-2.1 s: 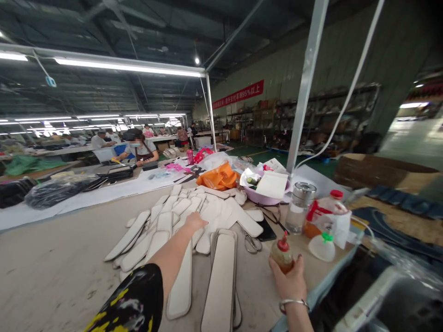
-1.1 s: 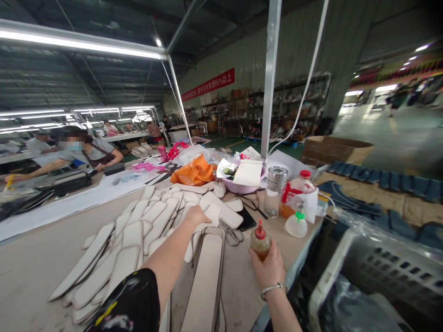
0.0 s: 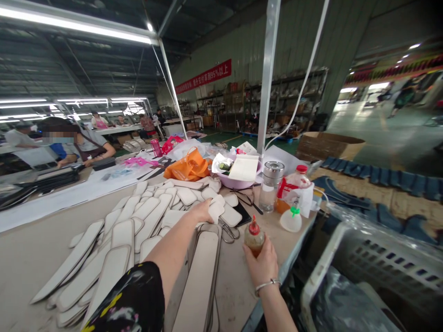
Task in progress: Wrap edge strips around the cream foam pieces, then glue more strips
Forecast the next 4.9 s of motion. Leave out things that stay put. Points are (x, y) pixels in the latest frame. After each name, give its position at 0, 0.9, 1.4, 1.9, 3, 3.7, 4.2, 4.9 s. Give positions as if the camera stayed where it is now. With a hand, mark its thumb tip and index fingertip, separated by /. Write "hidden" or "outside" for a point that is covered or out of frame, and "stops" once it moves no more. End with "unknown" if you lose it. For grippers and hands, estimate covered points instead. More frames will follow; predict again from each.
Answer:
glue squeeze bottle with red nozzle: (254, 237) (253, 238) (255, 240) hidden (249, 238) (231, 248) outside hidden
bunch of cream foam strips: (214, 210) (216, 209) (210, 207) (172, 206) (104, 294) stops
cream foam strip: hidden hidden hidden hidden (214, 215) outside hidden hidden
left hand: (214, 224)/(212, 202) (219, 221)/(215, 203) (219, 212)/(213, 188) (172, 172)/(170, 165) (220, 210)/(217, 208) unknown

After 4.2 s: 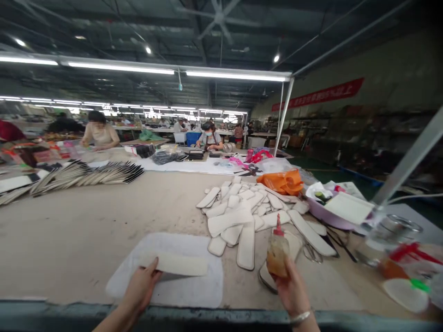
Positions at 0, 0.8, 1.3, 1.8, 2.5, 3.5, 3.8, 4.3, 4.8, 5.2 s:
glue squeeze bottle with red nozzle: (278, 253) (211, 288) (188, 282) (196, 285) (172, 292) (170, 288) (166, 294) (161, 295) (164, 290) (188, 288)
cream foam strip: (175, 265) (162, 273) (155, 271) (155, 271) (161, 270) (165, 270) stops
left hand: (161, 257)/(161, 254) (145, 281)/(148, 264) (176, 282)/(186, 272) (151, 313)/(165, 298) (130, 297)/(142, 289) (131, 299)/(143, 289) (132, 298)/(143, 289) stops
right hand: (287, 256)/(281, 249) (220, 285)/(221, 278) (186, 303)/(211, 266) (194, 298)/(211, 275) (174, 306)/(181, 285) (169, 302)/(177, 279) (169, 304)/(171, 287) (169, 309)/(160, 293) (173, 304)/(163, 289) (194, 302)/(189, 285)

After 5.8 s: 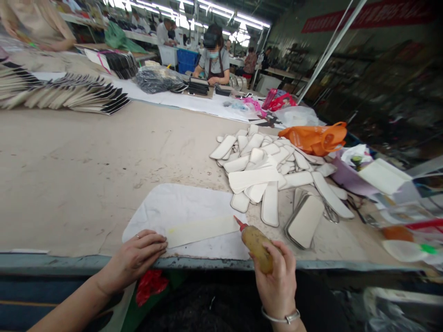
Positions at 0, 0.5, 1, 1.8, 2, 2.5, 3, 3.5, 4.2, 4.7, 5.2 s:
glue squeeze bottle with red nozzle: (256, 246) (201, 256) (200, 265) (259, 260) (258, 260) (229, 256) (223, 259) (207, 257) (263, 243) (268, 244) (263, 253)
left hand: (160, 252)/(169, 248) (162, 251)/(169, 248) (161, 251)/(168, 248) (161, 250)/(169, 247) (163, 250)/(170, 246) (167, 248)/(170, 245) (165, 249)/(172, 246) (166, 249)/(172, 246) stops
right hand: (257, 254)/(266, 245) (209, 265)/(210, 252) (205, 276)/(206, 260) (260, 270)/(267, 256) (258, 271)/(265, 258) (234, 269)/(234, 253) (226, 270)/(232, 256) (213, 270)/(212, 254) (263, 249)/(274, 240) (268, 250)/(279, 241) (262, 259)/(273, 247)

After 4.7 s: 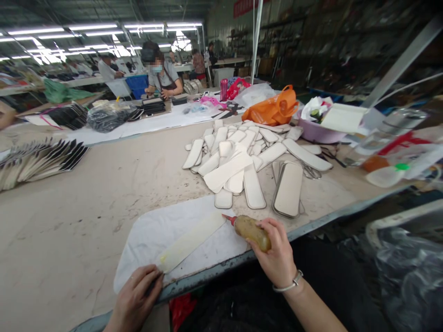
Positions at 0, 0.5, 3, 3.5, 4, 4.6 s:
glue squeeze bottle with red nozzle: (251, 231) (246, 243) hidden hidden hidden (259, 233)
cream foam strip: (192, 240) (192, 241) (176, 153) stops
cream foam strip: (228, 171) (228, 171) (228, 171) (228, 171) (229, 169) (214, 211)
left hand: (161, 281)/(162, 273) (161, 281)/(162, 273) (180, 164)/(179, 165) (179, 163)/(178, 164) (207, 177)/(204, 174) (188, 220)/(185, 220)
right hand: (252, 237)/(258, 224) (248, 250)/(253, 233) unknown

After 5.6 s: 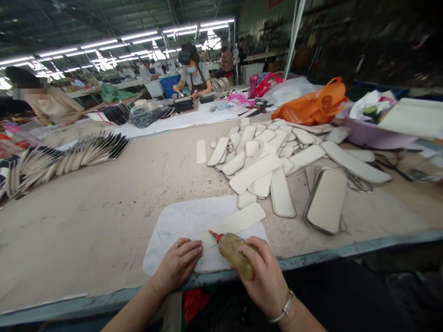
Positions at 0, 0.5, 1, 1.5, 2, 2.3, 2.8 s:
glue squeeze bottle with red nozzle: (235, 254) (273, 237) (269, 242) (232, 257) (262, 260) (291, 244) (247, 256)
right hand: (242, 264)/(238, 249) (275, 246)/(280, 231) (270, 251)/(279, 236) (237, 269)/(236, 251) (268, 271)/(265, 254) (292, 253)/(297, 238) (254, 267)/(252, 252)

